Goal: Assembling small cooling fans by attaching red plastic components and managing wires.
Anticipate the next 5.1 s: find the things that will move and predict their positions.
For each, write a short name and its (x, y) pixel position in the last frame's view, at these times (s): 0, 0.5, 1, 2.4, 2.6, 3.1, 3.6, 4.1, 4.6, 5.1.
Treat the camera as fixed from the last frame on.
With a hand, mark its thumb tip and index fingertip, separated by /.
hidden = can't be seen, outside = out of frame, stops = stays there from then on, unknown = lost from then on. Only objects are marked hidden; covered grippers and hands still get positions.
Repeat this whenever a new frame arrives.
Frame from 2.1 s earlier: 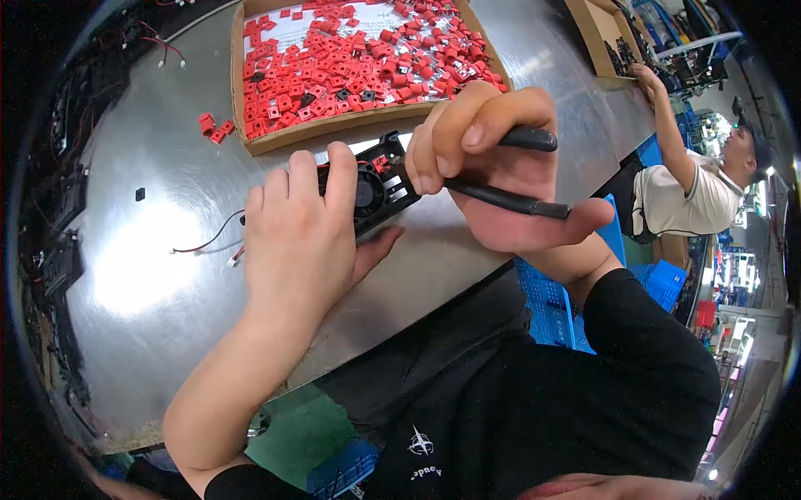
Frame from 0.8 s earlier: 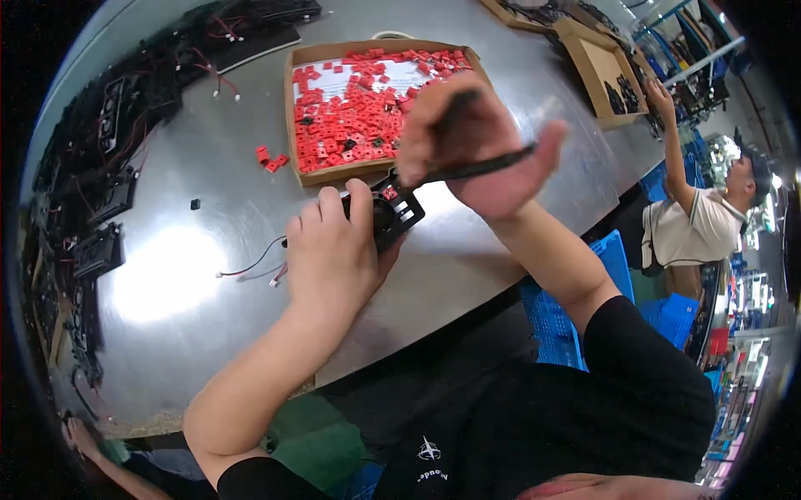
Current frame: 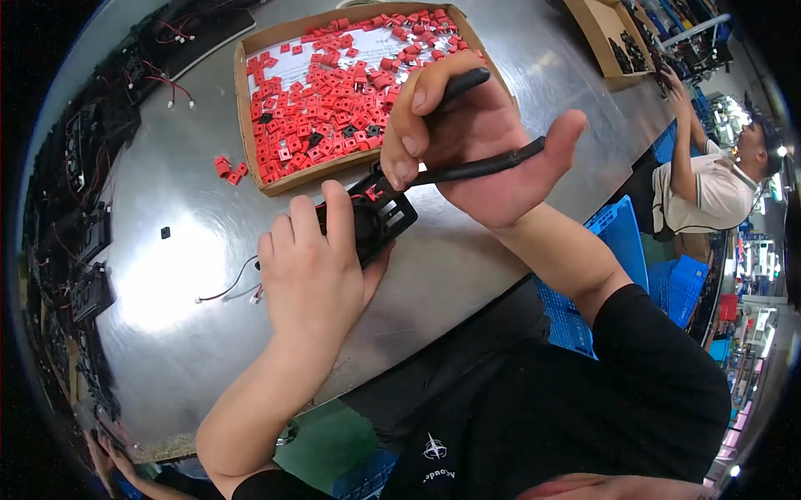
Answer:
black-handled cutting pliers: (447, 146) (430, 148) (450, 171) (457, 180) (458, 180) (452, 174) (450, 169) (449, 165) (528, 145) (539, 276)
black plastic panel with cooling fan: (345, 230) (344, 230) (342, 235) (340, 233) (339, 234) (338, 233) (338, 233) (336, 232) (346, 226) (500, 308)
left hand: (370, 250)/(331, 190) (367, 248)/(332, 187) (368, 254)/(332, 189) (367, 251)/(330, 188) (366, 251)/(329, 189) (365, 252)/(329, 188) (364, 253)/(326, 191) (367, 251)/(324, 191) (378, 254)/(339, 189) (514, 381)/(546, 312)
right hand: (620, 121)/(433, 104) (610, 108)/(404, 106) (620, 168)/(420, 150) (625, 223)/(432, 156) (627, 219)/(429, 148) (633, 198)/(428, 130) (622, 163)/(450, 125) (615, 172)/(447, 132) (560, 125)/(523, 111) (539, 292)/(519, 272)

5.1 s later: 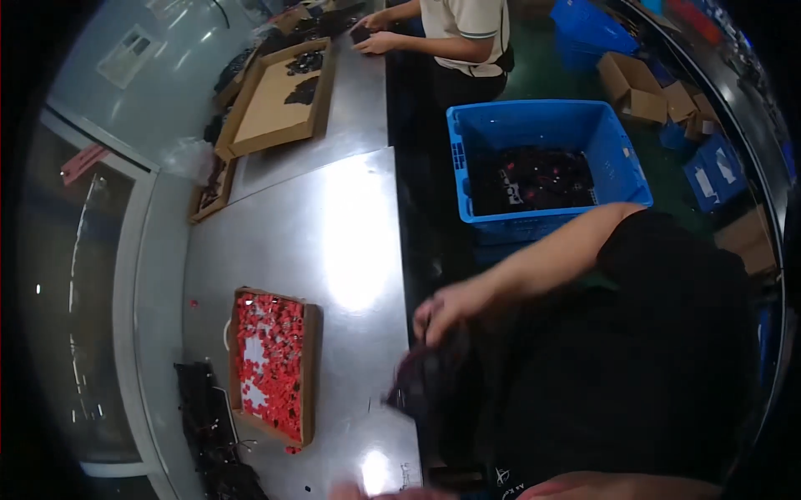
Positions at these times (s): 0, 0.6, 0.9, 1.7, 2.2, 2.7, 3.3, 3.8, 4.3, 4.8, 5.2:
black-handled cutting pliers: (431, 320) (432, 312) (432, 308) (291, 240) (296, 234) stops
black plastic panel with cooling fan: (425, 375) (518, 183) hidden hidden hidden hidden hidden hidden hidden hidden hidden
black plastic panel with cooling fan: hidden hidden hidden (240, 489) (242, 479) (250, 499) (295, 388) (323, 424) (296, 427) (309, 438) (320, 423)
left hand: (455, 417)/(390, 397) (420, 452)/(368, 446) (400, 441)/(358, 432) (259, 492)/(243, 492) (258, 483)/(244, 472) outside (298, 419)/(280, 407) (305, 424)/(268, 419) (326, 415)/(272, 425) (285, 460)/(278, 410) (294, 442)/(288, 402)
right hand: (430, 340)/(420, 336) (510, 179)/(506, 165) (438, 306)/(411, 308) (278, 278)/(252, 259) (279, 288)/(264, 261) (273, 279)/(264, 258) (270, 318)/(248, 315) (343, 419)/(343, 404) (293, 371)/(285, 366) (291, 343)/(283, 335) (298, 378)/(287, 375)

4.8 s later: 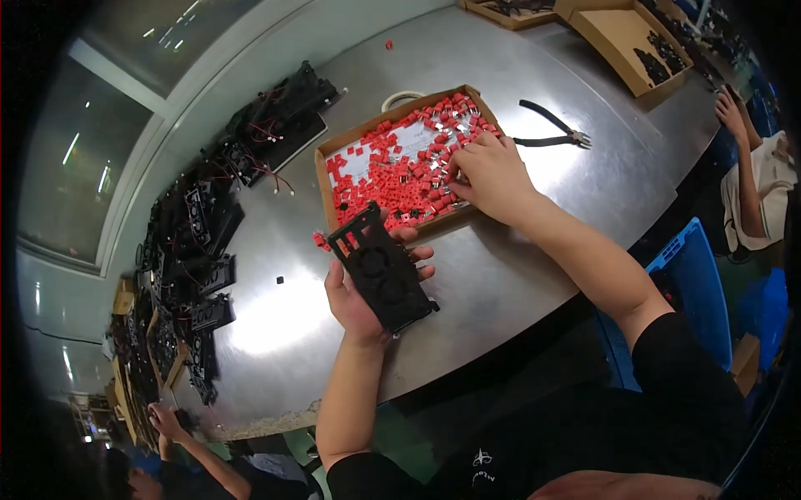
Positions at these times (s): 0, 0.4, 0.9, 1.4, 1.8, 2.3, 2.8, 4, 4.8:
black plastic panel with cooling fan: (382, 270) (405, 271) (420, 274) (421, 273) (425, 291) (422, 291) (437, 290) (427, 291) (425, 302)
red cylindrical terminal socket: hidden (447, 211) (433, 233) (428, 246) (438, 262) (433, 250) (442, 252) (441, 261) (445, 275)
left hand: (326, 256)/(380, 210) (355, 252)/(393, 215) (385, 256)/(403, 223) (398, 266)/(395, 220) (377, 269)/(423, 249) (372, 262)/(441, 252) (397, 278)/(418, 242) (413, 291)/(394, 229) (458, 327)/(424, 262)
right hand: (455, 181)/(459, 169) (443, 218)/(441, 203) (434, 246)/(436, 229) (430, 259)/(435, 241) (435, 271)/(440, 250) (434, 266)/(439, 246) (442, 267)/(444, 244) (440, 274)/(437, 254) (462, 262)/(445, 228)

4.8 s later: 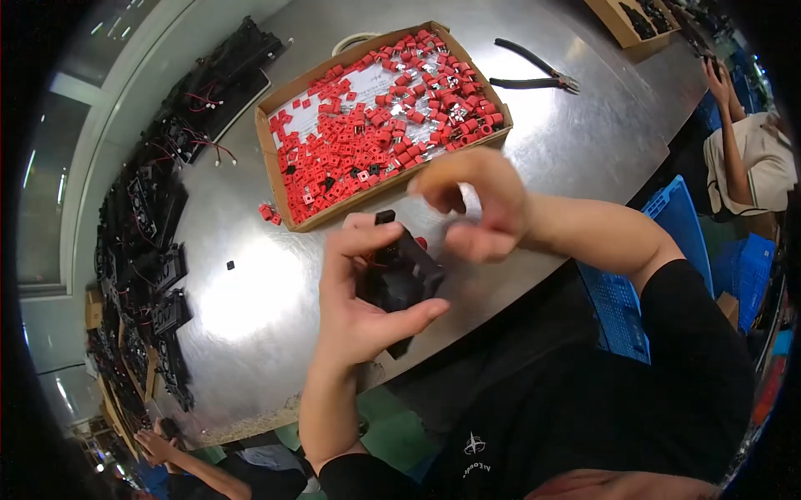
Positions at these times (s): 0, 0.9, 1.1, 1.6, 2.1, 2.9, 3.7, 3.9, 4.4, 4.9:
black plastic panel with cooling fan: (398, 282) (391, 281) (393, 279) (395, 271) (396, 257) (397, 251) (379, 249) (379, 251) (378, 258) (400, 265)
red cylindrical terminal socket: (419, 244) (409, 252) (412, 250) (417, 245) (420, 229) (429, 229) (406, 223) (402, 225) (399, 227) hidden
small red square retainer: hidden hidden hidden hidden hidden (375, 164) hidden hidden hidden (430, 229)
left hand: (441, 307)/(392, 229) (434, 287)/(398, 232) (434, 288)/(398, 229) (436, 286)/(407, 229) (443, 263)/(406, 211) (452, 259)/(401, 201) (435, 253)/(376, 201) (430, 252)/(372, 200) (428, 257)/(371, 202) (449, 272)/(399, 206)
right hand: (442, 227)/(417, 185) (408, 214)/(408, 207) (401, 198)/(401, 207) (428, 223)/(417, 214) (435, 214)/(427, 198) (382, 158)/(379, 150) (452, 192)/(445, 181) (465, 214)/(457, 205) (462, 225)/(450, 218) (451, 231)/(443, 223)

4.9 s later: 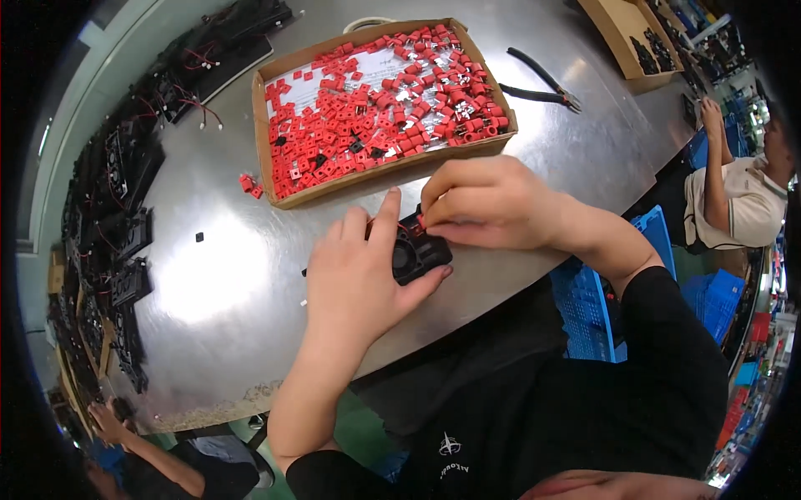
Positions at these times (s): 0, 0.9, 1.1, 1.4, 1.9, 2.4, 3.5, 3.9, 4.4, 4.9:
black-handled cutting pliers: (542, 85) (542, 85) (542, 85) (552, 76) (570, 60) (450, 186) (431, 198) (429, 206) (445, 199) (464, 173)
left hand: (432, 270)/(388, 196) (435, 272)/(396, 196) (433, 271)/(392, 197) (431, 266)/(387, 193) (435, 258)/(390, 189) (441, 260)/(392, 190) (439, 260)/(394, 191) (437, 260)/(397, 200) (435, 262)/(383, 215) (424, 264)/(377, 224)
right hand: (442, 227)/(437, 217) (451, 239)/(432, 228) (444, 238)/(423, 233) (493, 86)/(494, 42) (621, 40)/(560, 7) (595, 202)/(415, 89) (544, 214)/(392, 127) (530, 232)/(389, 141) (576, 195)/(406, 189) (583, 123)/(442, 186)

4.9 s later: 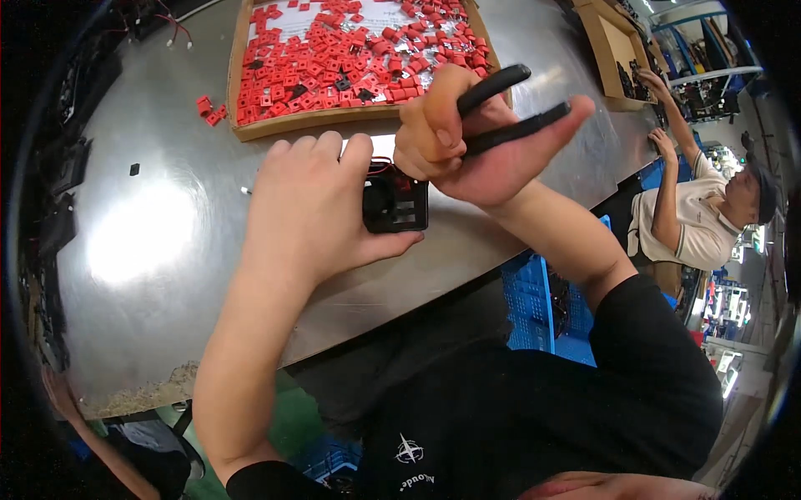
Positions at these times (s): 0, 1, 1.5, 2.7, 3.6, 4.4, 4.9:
black-handled cutting pliers: (476, 127) (517, 85) (480, 94) (486, 110) (532, 156) (514, 118) (504, 129)
black plastic panel with cooling fan: (352, 197) (370, 179) (374, 177) (375, 183) (382, 191) (386, 198) (384, 198)
small red square retainer: hidden (418, 168) (417, 159) hidden hidden (431, 178) hidden
left hand: (395, 227)/(352, 173) (416, 223)/(369, 160) (416, 204)/(377, 141) (407, 206)/(398, 146) (398, 225)/(407, 157) (421, 227)/(379, 166) (412, 225)/(386, 170)
right hand: (612, 106)/(459, 131) (633, 86)/(488, 58) (626, 111)/(459, 75) (606, 91)/(427, 106) (632, 126)/(492, 174) (652, 122)/(486, 82) (587, 121)/(454, 99)

